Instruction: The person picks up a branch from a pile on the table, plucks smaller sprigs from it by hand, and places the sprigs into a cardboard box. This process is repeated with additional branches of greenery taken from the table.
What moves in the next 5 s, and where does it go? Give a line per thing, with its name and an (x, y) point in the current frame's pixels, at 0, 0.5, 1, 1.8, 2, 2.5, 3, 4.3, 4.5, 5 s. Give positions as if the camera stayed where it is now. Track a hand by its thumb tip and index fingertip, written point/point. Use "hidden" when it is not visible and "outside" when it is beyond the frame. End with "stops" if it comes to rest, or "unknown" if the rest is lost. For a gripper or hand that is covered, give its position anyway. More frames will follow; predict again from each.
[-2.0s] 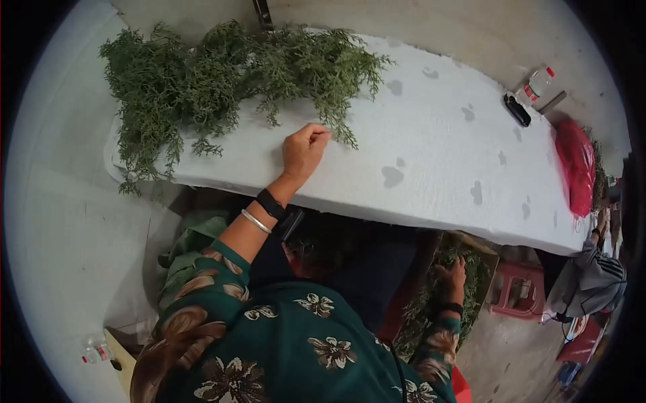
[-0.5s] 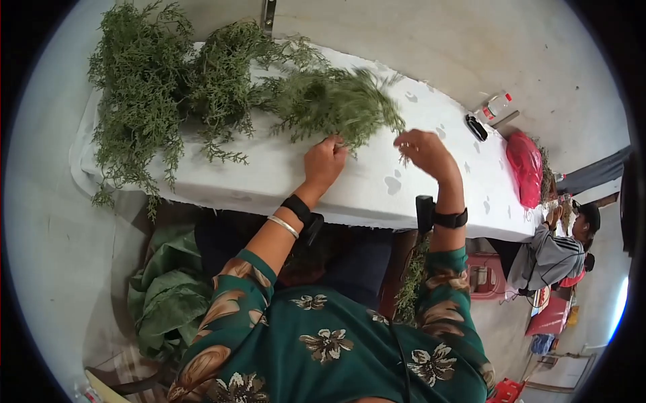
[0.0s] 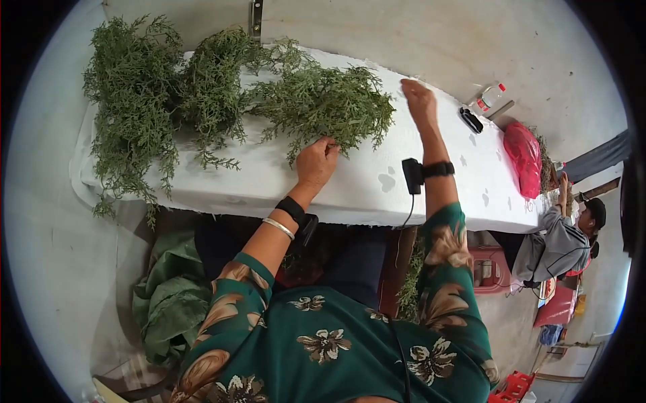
tangled clump of greenery: (328, 106) (334, 104) (340, 104) (335, 112) (283, 51) (289, 83) (313, 114) stops
long forked green branch: hidden (392, 109) (403, 164) (447, 190) (465, 204) (431, 201) (402, 199) (319, 224) (319, 253) (313, 247)
large bunch of green sprigs: hidden hidden hidden hidden hidden hidden hidden hidden (364, 247) (361, 231)
left hand: (337, 148)/(331, 145) (333, 147)/(328, 148) (302, 144)/(299, 132) (317, 101)/(309, 80) (259, 29)/(245, 15) (281, 111)/(291, 85) (356, 152)/(352, 136) (342, 201)/(340, 199) (346, 230)/(342, 227) (344, 223)/(343, 221)
right hand: (403, 86)/(403, 80) (419, 86)/(410, 89) (417, 109)/(405, 106) (489, 153)/(480, 153) (502, 169)/(493, 168) (464, 172)/(454, 168) (417, 172)/(410, 160) (349, 214)/(348, 221) (369, 245)/(371, 256) (356, 229)/(350, 216)

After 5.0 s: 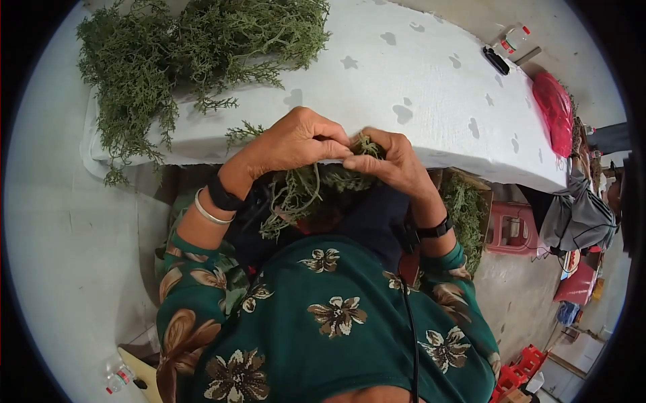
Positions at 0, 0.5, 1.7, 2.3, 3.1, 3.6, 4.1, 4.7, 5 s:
long forked green branch: (308, 179) (286, 137) (321, 123) (309, 127) (320, 120) (318, 115) (319, 117) (316, 119) (312, 118)
large bunch of green sprigs: (363, 159) (432, 163) (364, 168) (344, 187) (364, 143) (352, 153) (358, 152) (363, 165) (378, 202)
left hand: (343, 150)/(343, 149) (305, 81)/(303, 89) (321, 88)/(314, 89) (302, 80)/(297, 81) (352, 103)/(348, 108) (347, 85)/(340, 99) (349, 91)/(337, 100) (349, 92)/(336, 101) (345, 84)/(332, 94)
right hand: (356, 156)/(349, 143) (427, 146)/(420, 131) (362, 156)/(350, 148) (345, 173)/(336, 167) (367, 128)/(355, 126) (354, 143)/(345, 137) (358, 140)/(352, 137) (352, 156)/(351, 162) (361, 192)/(355, 192)

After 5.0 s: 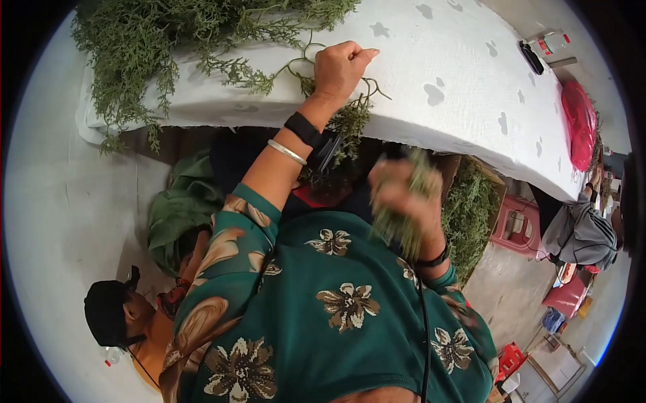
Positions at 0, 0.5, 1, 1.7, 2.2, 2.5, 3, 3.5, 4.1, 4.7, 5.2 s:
long forked green branch: (333, 86) (333, 84) (335, 86) (341, 83) (346, 84) (344, 87) (332, 67) (331, 71) (349, 49) (386, 61) (381, 56)
large bunch of green sprigs: (406, 199) (357, 140) (356, 143) (352, 150) (388, 161) (388, 181) (506, 232) (475, 229) hidden hidden hidden
small bunch of green sprigs: hidden hidden hidden hidden hidden hidden hidden hidden hidden (356, 165) (371, 146)
left hand: (376, 52)/(359, 61) (376, 54)/(361, 65) (376, 54)/(360, 65) (380, 59)/(362, 65) (376, 56)/(359, 64) (379, 63)/(360, 67) (371, 50)/(358, 57) (362, 26)/(352, 24) (339, 59)/(325, 61) (370, 78)/(361, 84) (379, 63)/(400, 82)
right hand: (388, 185)/(380, 183) (352, 127)/(350, 117) (349, 132)/(348, 120) (347, 125)/(346, 118) (389, 130)/(377, 137) (386, 156)/(376, 168) (495, 227)/(504, 224) (473, 236)/(484, 229) (454, 205)/(460, 192) (349, 182)/(351, 189) (374, 118)/(359, 123)

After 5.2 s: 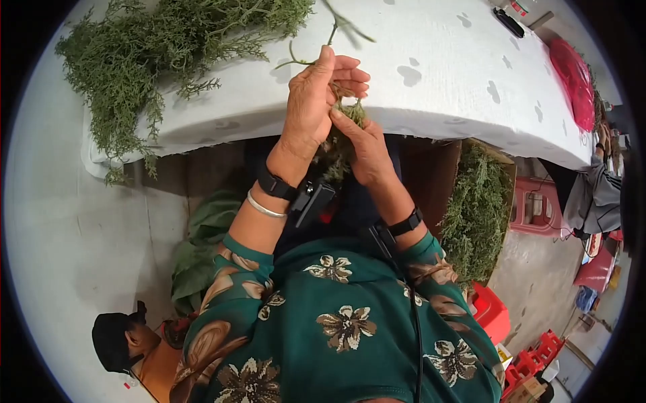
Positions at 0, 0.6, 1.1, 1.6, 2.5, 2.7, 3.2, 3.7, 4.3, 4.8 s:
tangled clump of greenery: (268, 13) (268, 13) (268, 13) (268, 13) outside outside (295, 9) (343, 5) (338, 10) (343, 20)
long forked green branch: (329, 42) (450, 104) (311, 185) hidden hidden hidden hidden hidden hidden hidden
leafy green branch: hidden hidden hidden hidden hidden hidden hidden (408, 46) (490, 48) (460, 70)
small bunch of green sprigs: (343, 136) (424, 211) (505, 226) hidden hidden hidden hidden hidden hidden hidden
left hand: (325, 48)/(357, 63) (425, 117)/(434, 143) (295, 174)/(300, 168) (287, 50)/(287, 50) (278, 47)/(271, 41) (283, 46)/(276, 40) (293, 55)/(266, 28) (372, 48)/(378, 10) (350, 30)/(382, 9) (349, 34)/(357, 11)
right hand: (340, 106)/(327, 115) (407, 197)/(406, 210) (503, 226)/(511, 227) (456, 67)/(461, 38) outside unknown

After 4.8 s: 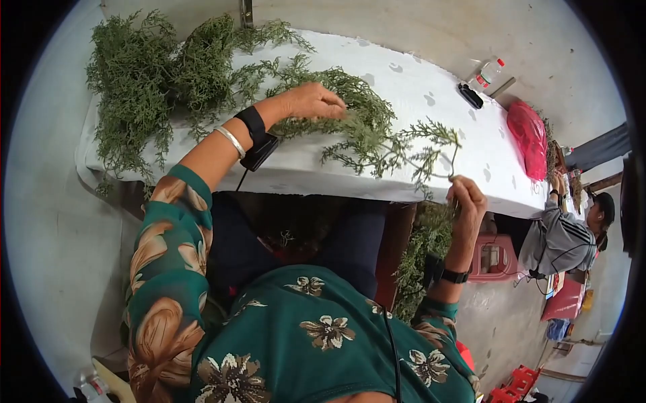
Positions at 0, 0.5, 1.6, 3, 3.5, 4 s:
tangled clump of greenery: (333, 101) (349, 107) (294, 66) stops
leafy green branch: (414, 149) (410, 179) (447, 140) (335, 154) (328, 160) (336, 137)
small bunch of green sprigs: hidden hidden hidden hidden (318, 181) (385, 221)
left hand: (336, 115)/(345, 96) (344, 110)/(352, 87) (292, 49)/(295, 31) (316, 154)/(326, 139) (307, 138)/(307, 130) (312, 125)/(319, 128)
right hand: (461, 182)/(456, 178) (451, 225)/(447, 222) (467, 144)/(469, 131) (324, 166)/(329, 148) (324, 190)/(325, 186) (387, 196)/(382, 202)

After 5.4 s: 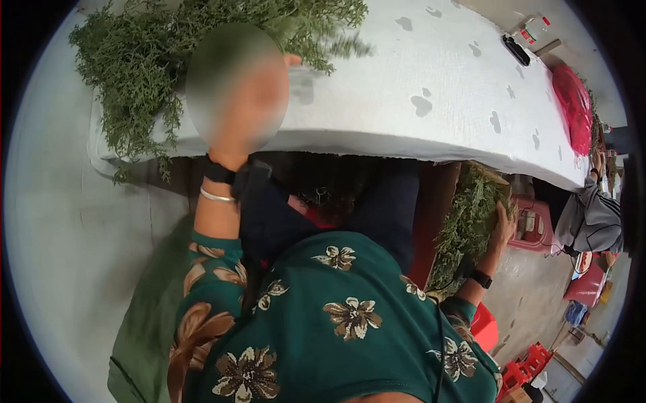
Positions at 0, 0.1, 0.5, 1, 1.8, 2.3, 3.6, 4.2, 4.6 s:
leafy green branch: (323, 50) (314, 55) (418, 86) (358, 70) (355, 77) (354, 78) (355, 73) (366, 88) (382, 123)
small bunch of green sprigs: (502, 210) (494, 223) (476, 220) hidden hidden hidden hidden hidden hidden
thin green sprig: hidden hidden hidden hidden hidden (366, 145) (374, 143) (383, 154) (377, 184)
left hand: (281, 64)/(297, 61) (308, 72)/(319, 72) (386, 85)/(391, 80) (341, 92)/(347, 88) (338, 96)/(346, 93) (345, 89)/(348, 90) (349, 100)/(351, 93) (348, 97)/(347, 95) (365, 107)/(361, 105)
right hand: (502, 203)/(499, 205) (491, 219)/(499, 220) (461, 232)/(479, 226) (501, 208)/(511, 205) (362, 85)/(364, 77) (352, 105)/(347, 103) (361, 93)/(364, 83) (376, 109)/(374, 116) (380, 161)/(379, 173)

